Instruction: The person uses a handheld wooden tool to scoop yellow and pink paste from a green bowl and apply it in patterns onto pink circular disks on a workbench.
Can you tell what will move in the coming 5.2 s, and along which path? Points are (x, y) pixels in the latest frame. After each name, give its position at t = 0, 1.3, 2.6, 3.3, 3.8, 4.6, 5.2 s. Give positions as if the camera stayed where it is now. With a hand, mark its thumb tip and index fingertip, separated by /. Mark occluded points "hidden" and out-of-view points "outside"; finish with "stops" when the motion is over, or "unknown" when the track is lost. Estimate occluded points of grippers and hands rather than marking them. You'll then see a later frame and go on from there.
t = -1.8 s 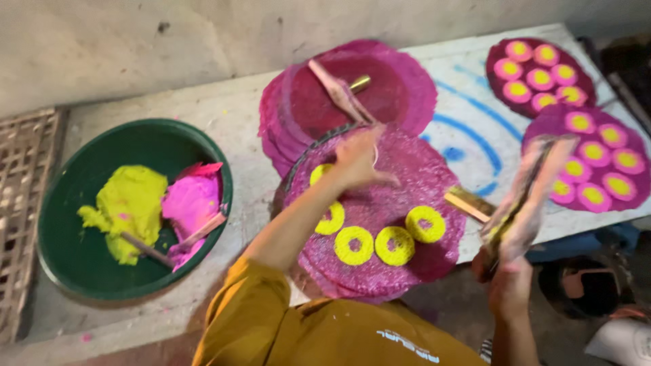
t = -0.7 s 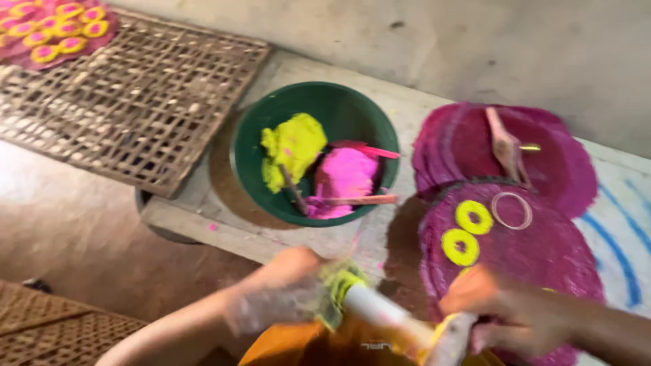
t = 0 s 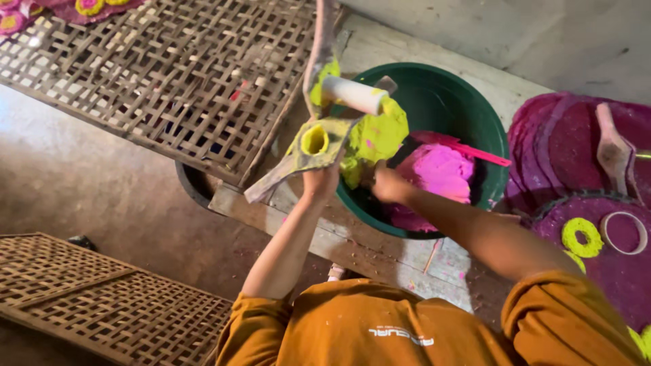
wooden press with brass barrel and yellow paste: (319, 137) (376, 156) (380, 152) (345, 119) (433, 170) outside outside
flat wooden spatula with yellow paste: (366, 171) (427, 166) hidden (389, 185) (408, 191) (440, 199) (440, 199)
round tray of pink disks with yellow rings: (605, 259) (605, 259) (605, 259) (605, 259) (605, 259) (605, 259) (594, 301)
left hand: (339, 147)/(324, 129) (376, 171)/(370, 126) (393, 169)/(392, 123) (350, 125)/(340, 99) (428, 214)/(431, 214) outside (568, 212)/(575, 207)
right hand: (364, 179)/(377, 168) (461, 186)/(431, 163) (402, 183)/(408, 171) (397, 202)/(393, 181) (493, 175)/(475, 140) outside outside

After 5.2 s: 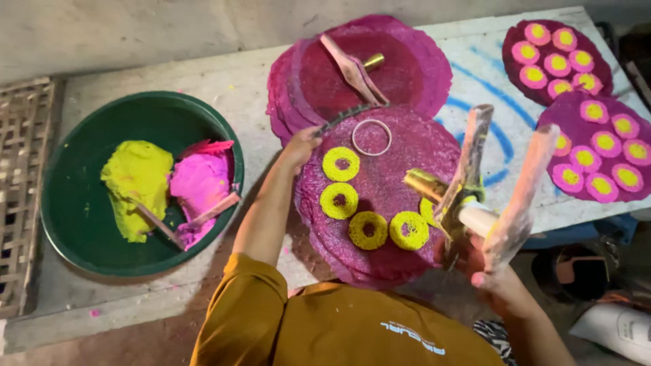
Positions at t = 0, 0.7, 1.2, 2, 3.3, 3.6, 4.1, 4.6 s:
wooden press with brass barrel and yellow paste: (473, 208) (425, 189) (336, 221) (329, 167) (453, 198) (478, 218) (399, 196) (383, 193)
thin pale ring mold: (371, 137) (323, 178) hidden hidden (332, 187) (367, 199) (359, 207) (359, 207)
left hand: (322, 137)/(328, 128) (319, 221)/(323, 193) (251, 150)/(303, 129) (256, 128)/(269, 135) (335, 210)/(335, 158) (366, 225)/(378, 175) (324, 125)/(348, 143) (315, 139)/(330, 156)
right hand: (480, 280)/(457, 224) (438, 250)/(408, 211) (389, 226)/(364, 250) (353, 176)/(368, 204) (494, 237)/(441, 222) (514, 265)/(453, 242) (435, 217)/(432, 255) (405, 202)/(419, 232)

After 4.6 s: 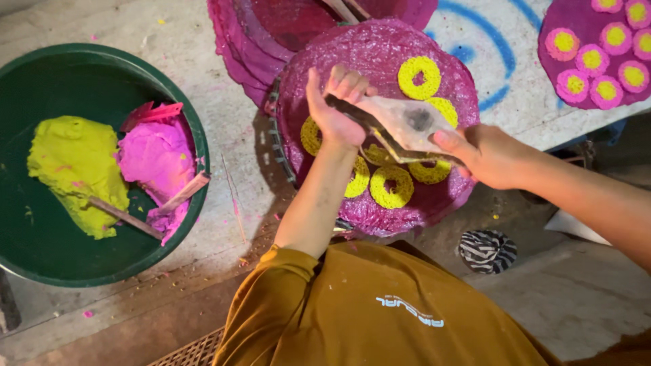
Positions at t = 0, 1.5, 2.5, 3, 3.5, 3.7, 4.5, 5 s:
wooden press with brass barrel and yellow paste: (407, 127) (576, 186) (440, 337) (123, 358) outside outside outside outside
thin pale ring mold: (378, 148) (380, 101) (384, 63) stops
flat wooden spatula with yellow paste: (124, 218) (124, 218) (124, 218) (124, 218) (96, 177) (88, 164) (108, 231) (25, 243)
left hand: (309, 70)/(333, 90) (382, 131)/(373, 62) (415, 315)/(432, 291) outside/(196, 356) outside outside outside (33, 279)/outside
right hand: (437, 134)/(450, 164) (615, 230)/(538, 212) outside/(515, 294) (325, 220)/(307, 201) (97, 220)/(98, 195) (103, 176)/(86, 168) (100, 248)/(105, 235) (14, 266)/(13, 250)

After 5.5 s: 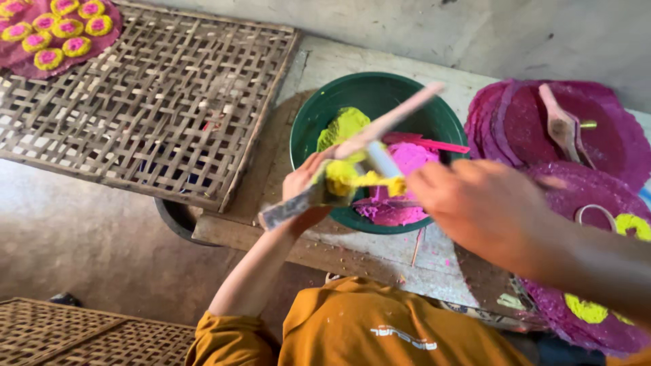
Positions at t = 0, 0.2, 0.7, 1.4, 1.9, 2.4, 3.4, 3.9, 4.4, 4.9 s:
wooden press with brass barrel and yellow paste: (336, 175) (346, 173) (344, 172) (344, 165) (313, 143) (317, 135) (510, 268) (622, 312) outside outside
flat wooden spatula with yellow paste: (395, 184) (436, 192) (459, 172) (440, 176) (348, 148) (360, 165) (365, 185) stops
round tray of pink disks with yellow rings: (585, 254) (585, 254) (585, 254) (585, 254) (585, 254) (585, 254) (585, 254) (585, 254) (625, 263) (583, 255)
left hand: (350, 189)/(343, 154) (359, 182)/(357, 143) (366, 182)/(364, 151) (360, 168)/(354, 135) (318, 138)/(299, 111) (326, 145)/(309, 119) (486, 285)/(495, 252) (571, 320)/(582, 315) (536, 175)/(529, 167) (596, 257)/(560, 219)
right hand: (433, 200)/(422, 187) (373, 196)/(370, 188) (389, 195)/(389, 186) (374, 179)/(372, 172) (368, 176)/(348, 139) (369, 186)/(366, 177) (619, 316)/outside outside outside outside

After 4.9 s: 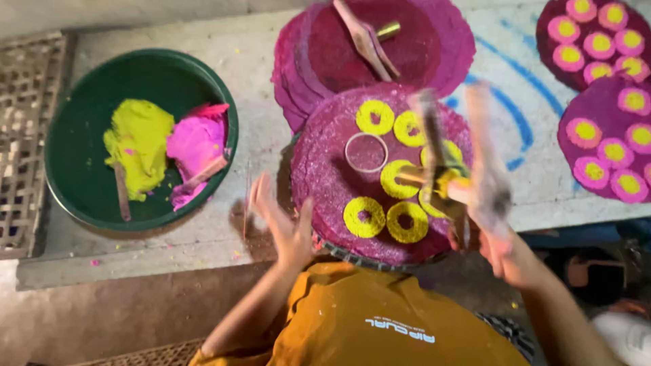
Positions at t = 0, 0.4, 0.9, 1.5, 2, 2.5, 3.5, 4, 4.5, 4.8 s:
wooden press with brass barrel and yellow paste: (458, 190) (386, 191) (366, 128) (363, 126) (376, 135) (462, 133) (342, 162) (329, 166) (312, 170) (342, 156)
thin pale ring mold: (366, 153) (366, 153) (366, 153) (366, 153) (366, 153) (350, 164) (307, 189) stops
left hand: (311, 194)/(269, 168) (298, 116)/(338, 99) (284, 78)/(295, 79) (294, 72)/(303, 76) (310, 86)/(324, 86) (360, 186)/(337, 134) (230, 113)/(259, 125) (225, 131)/(252, 144) (207, 130)/(237, 143) (248, 119)/(268, 129)
right hand: (500, 241)/(451, 202) (444, 193)/(425, 230) (398, 139)/(392, 171) (385, 138)/(397, 169) (405, 144)/(419, 183) (511, 166)/(449, 168) (380, 163)/(389, 199) (352, 169)/(374, 189) (339, 175)/(358, 195) (368, 160)/(387, 177)

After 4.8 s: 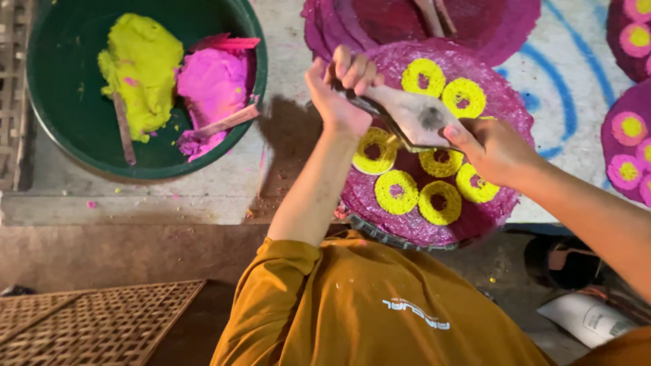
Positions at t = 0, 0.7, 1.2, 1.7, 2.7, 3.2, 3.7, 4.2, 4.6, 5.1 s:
wooden press with brass barrel and yellow paste: (417, 120) (531, 161) outside outside stops
wooden press with brass barrel and pink paste: (432, 12) (432, 12) (432, 12) outside outside outside outside (5, 168) outside outside
thin pale ring mold: (374, 153) (379, 157) (310, 148) (310, 163) (303, 157) stops
left hand: (318, 58)/(340, 75) (380, 183)/(377, 115) (322, 161)/(286, 123) (331, 178)/(299, 138) (303, 316)/(326, 283) (83, 266)/(106, 254) (118, 209)/(138, 193) (107, 208)/(130, 191) (113, 199)/(127, 191) (77, 160)/(107, 148)
right hand: (448, 130)/(456, 151) (566, 203)/(503, 174) (508, 35)/(541, 31) (453, 8)/outside (358, 352)/(355, 273) (163, 353)/(189, 302) (93, 158)/(39, 114) (48, 175)/(17, 187) (86, 160)/(67, 147) (184, 146)/(166, 139)

